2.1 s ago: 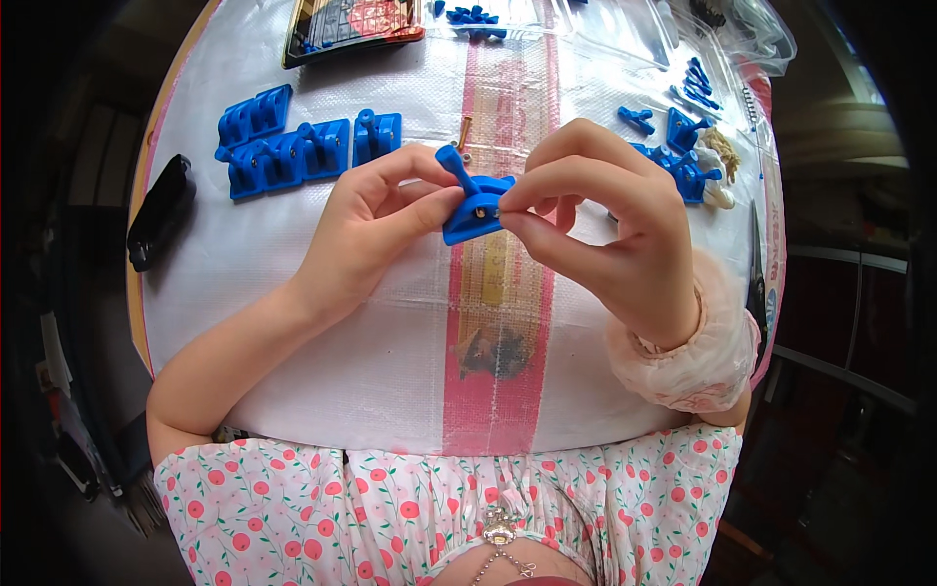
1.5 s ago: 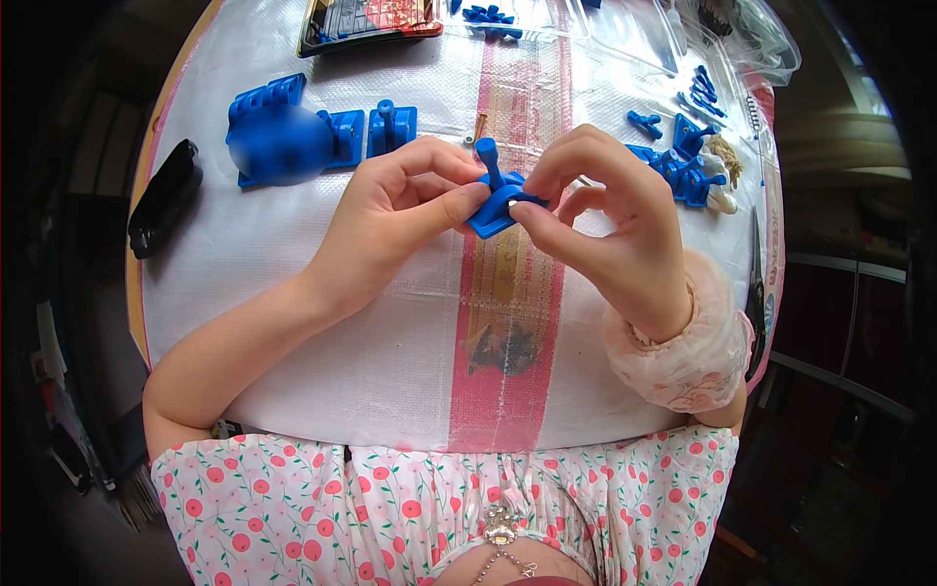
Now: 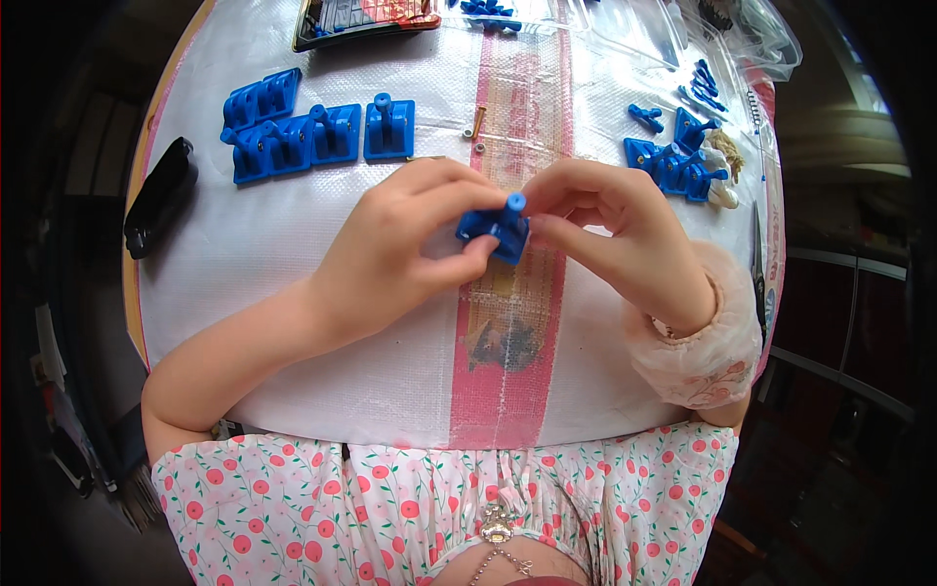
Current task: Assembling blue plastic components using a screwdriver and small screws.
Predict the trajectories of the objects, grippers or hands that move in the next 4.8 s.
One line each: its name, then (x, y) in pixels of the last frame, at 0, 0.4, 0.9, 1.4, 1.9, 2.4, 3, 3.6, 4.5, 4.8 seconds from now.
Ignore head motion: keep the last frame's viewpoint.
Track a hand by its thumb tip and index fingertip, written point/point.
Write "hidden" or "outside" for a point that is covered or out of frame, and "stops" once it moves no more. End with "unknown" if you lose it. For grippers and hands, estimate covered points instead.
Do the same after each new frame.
blue plastic bracket with lever and screw: (495, 231) (498, 265) (486, 290) stops
yellow-handled screwdriver: hidden (647, 226) (635, 223) (617, 264) (598, 279) (597, 278) (601, 293) stops
left hand: (471, 243)/(497, 205) (465, 271)/(514, 246) (445, 284)/(497, 274) stops
right hand: (539, 226)/(520, 201) (678, 207)/(663, 162) (652, 253)/(657, 224) (641, 272)/(635, 248) (627, 288)/(617, 265) (621, 286)/(610, 261) (611, 302)/(616, 276) (606, 299)/(610, 281) (619, 303)/(640, 280) (621, 298)/(646, 273)

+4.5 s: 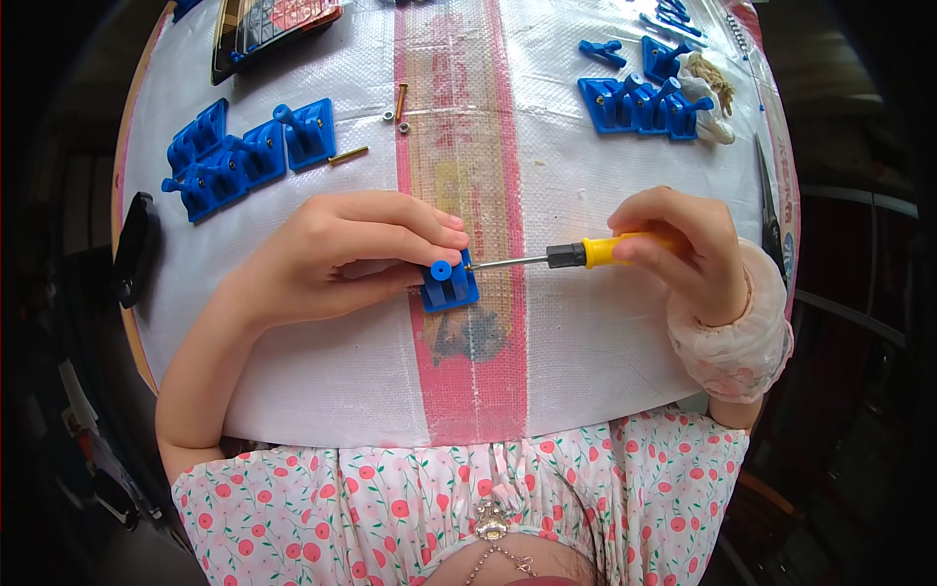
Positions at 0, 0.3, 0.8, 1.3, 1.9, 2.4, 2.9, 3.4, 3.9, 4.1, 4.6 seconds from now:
right hand: (609, 270)/(629, 241) (609, 264)/(634, 232) (607, 269)/(639, 220) (607, 284)/(623, 246) (605, 295)/(620, 240) (611, 262)/(634, 229) (618, 262)/(633, 225) (614, 246)/(624, 230) (619, 270)/(623, 236) (610, 248)/(609, 231) (620, 277)/(634, 228)

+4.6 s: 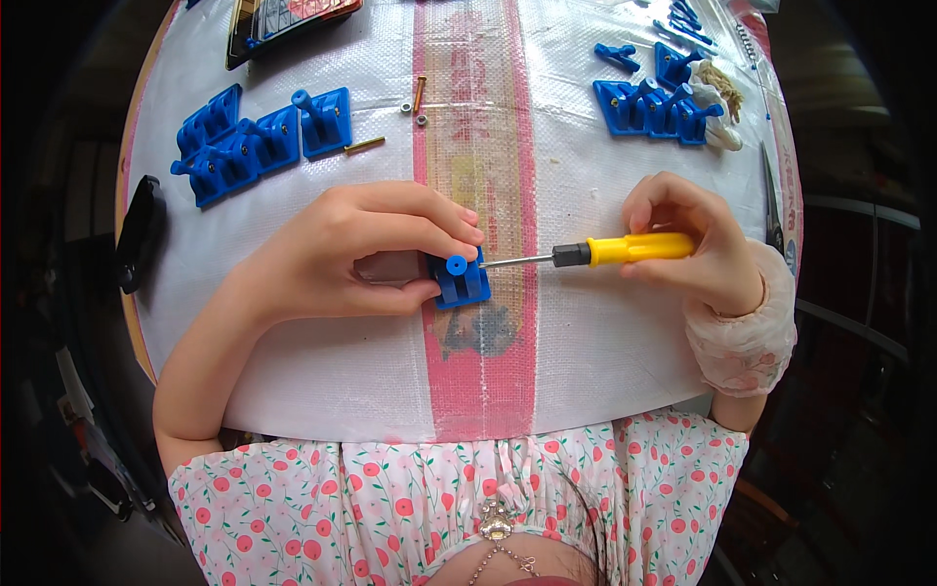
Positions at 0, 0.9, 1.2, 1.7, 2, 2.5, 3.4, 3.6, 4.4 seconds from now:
right hand: (624, 276)/(639, 229) (630, 265)/(636, 238) (621, 262)/(630, 225) (624, 265)/(633, 234) (624, 261)/(632, 226) (622, 236)/(614, 234) (617, 240)/(638, 234) (602, 238)/(631, 230) (619, 281)/(630, 250)

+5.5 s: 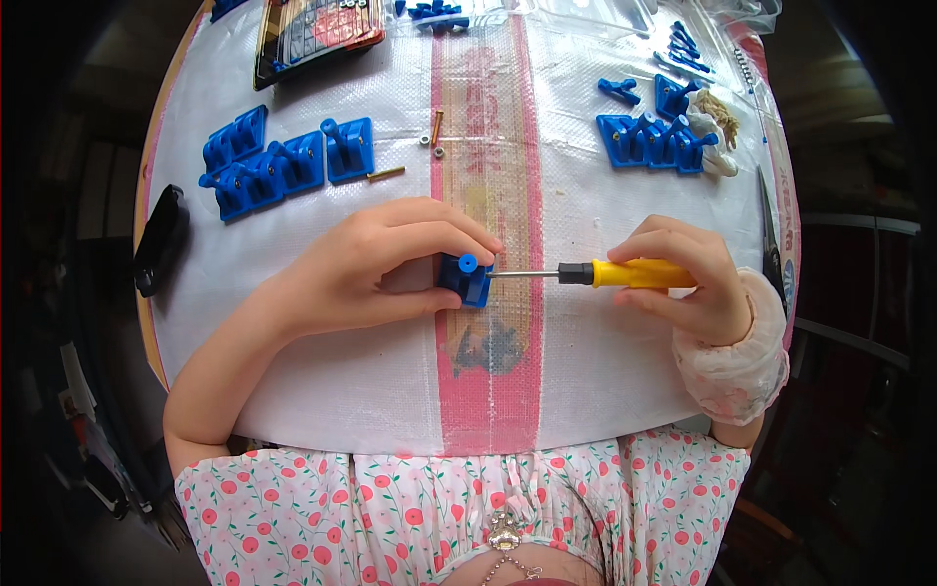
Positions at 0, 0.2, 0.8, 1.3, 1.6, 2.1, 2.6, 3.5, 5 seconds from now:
blue plastic bracket with lever and screw: (466, 278) (463, 255) (462, 253) (468, 256) (470, 256) (465, 257) (465, 259) (463, 261) (449, 249)
left hand: (446, 304)/(485, 267) (443, 284)/(472, 244) (446, 287)/(467, 246) (451, 293)/(471, 246) (451, 295)/(470, 247) (447, 294)/(468, 245) (446, 297)/(469, 248) (436, 271)/(465, 246) (428, 261)/(446, 232)
right hand: (620, 295)/(615, 261) (612, 291)/(608, 263) (619, 314)/(605, 290) (604, 293)/(613, 262) (607, 289)/(618, 267) (600, 278)/(615, 280) (610, 299)/(613, 279) (602, 289)/(613, 282) (622, 321)/(611, 282)

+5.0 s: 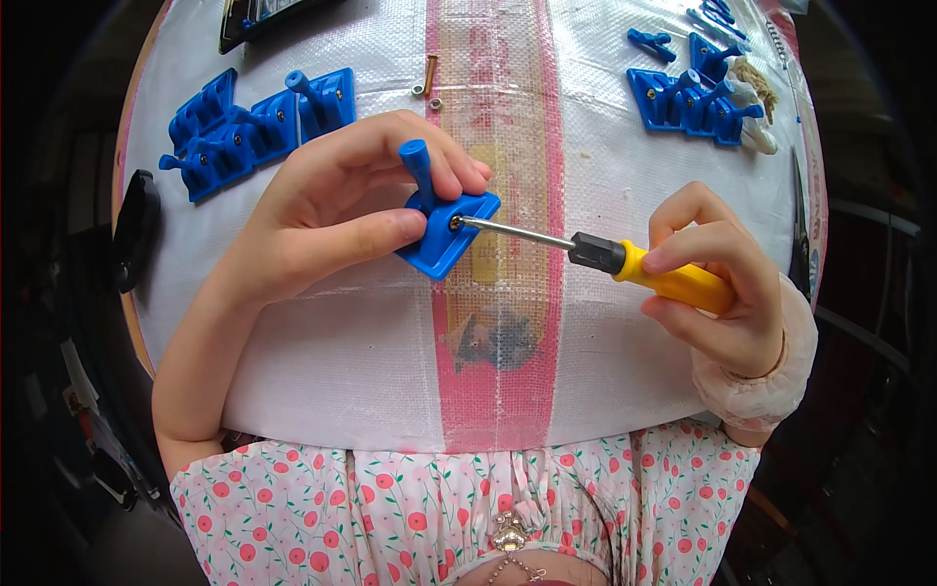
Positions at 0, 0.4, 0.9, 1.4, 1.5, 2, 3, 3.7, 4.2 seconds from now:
blue plastic bracket with lever and screw: (445, 224) (459, 218) (456, 218) (458, 226) (459, 225) (465, 224) (469, 230) (676, 37) (667, 17)
yellow-handled screwdriver: (622, 259) (621, 242) (612, 248) (611, 249) (610, 249) (646, 264) (447, 233) (660, 35) (672, 14)
small blue plastic lever: (650, 47) (650, 47) (650, 47) (650, 47) (650, 47) (650, 47) (650, 47) (650, 47) (587, 35)
left hand: (419, 240)/(442, 202) (441, 246)/(456, 215) (436, 241)/(451, 212) (432, 229)/(455, 211) (433, 230)/(454, 214) (443, 232)/(454, 211) (455, 236)/(471, 171) (431, 212)/(482, 161) (404, 219)/(478, 170)
right hand: (647, 311)/(643, 271) (650, 289)/(639, 253) (644, 289)/(633, 258) (647, 290)/(630, 265) (642, 288)/(628, 262) (679, 302)/(659, 260) (510, 213)/(485, 176) (693, 49)/(690, 26) (681, 26)/(683, 1)

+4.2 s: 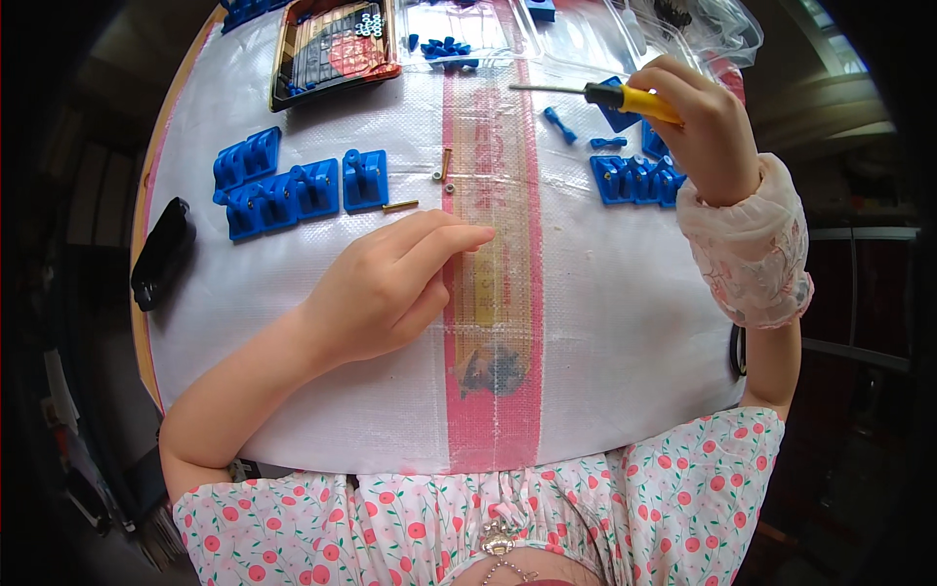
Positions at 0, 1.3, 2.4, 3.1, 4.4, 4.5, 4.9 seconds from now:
blue plastic bracket with lever and screw: (616, 104) (621, 134) (619, 121) stops
yellow-handled screwdriver: (622, 98) (620, 113) (612, 201) (608, 261) (654, 220) stops
blue plastic bracket base: (263, 149) (263, 149) (275, 156) (220, 93) (483, 254) (478, 255) (474, 258)
small blue plastic lever: (608, 142) (608, 142) (608, 142) (608, 142) (519, 231) (515, 234) (508, 234)
left hand: (424, 269)/(485, 229) (453, 295)/(495, 274) (249, 156)/(264, 135) (213, 148)/(223, 60) (479, 287)/(493, 216) (477, 287)/(490, 218) (471, 292)/(490, 224)
right hand: (629, 107)/(630, 86) (639, 117)/(638, 102) (617, 239)/(619, 207) (640, 274)/(631, 245) (534, 252)/(517, 231) (526, 253)/(511, 235) (520, 255)/(509, 233)

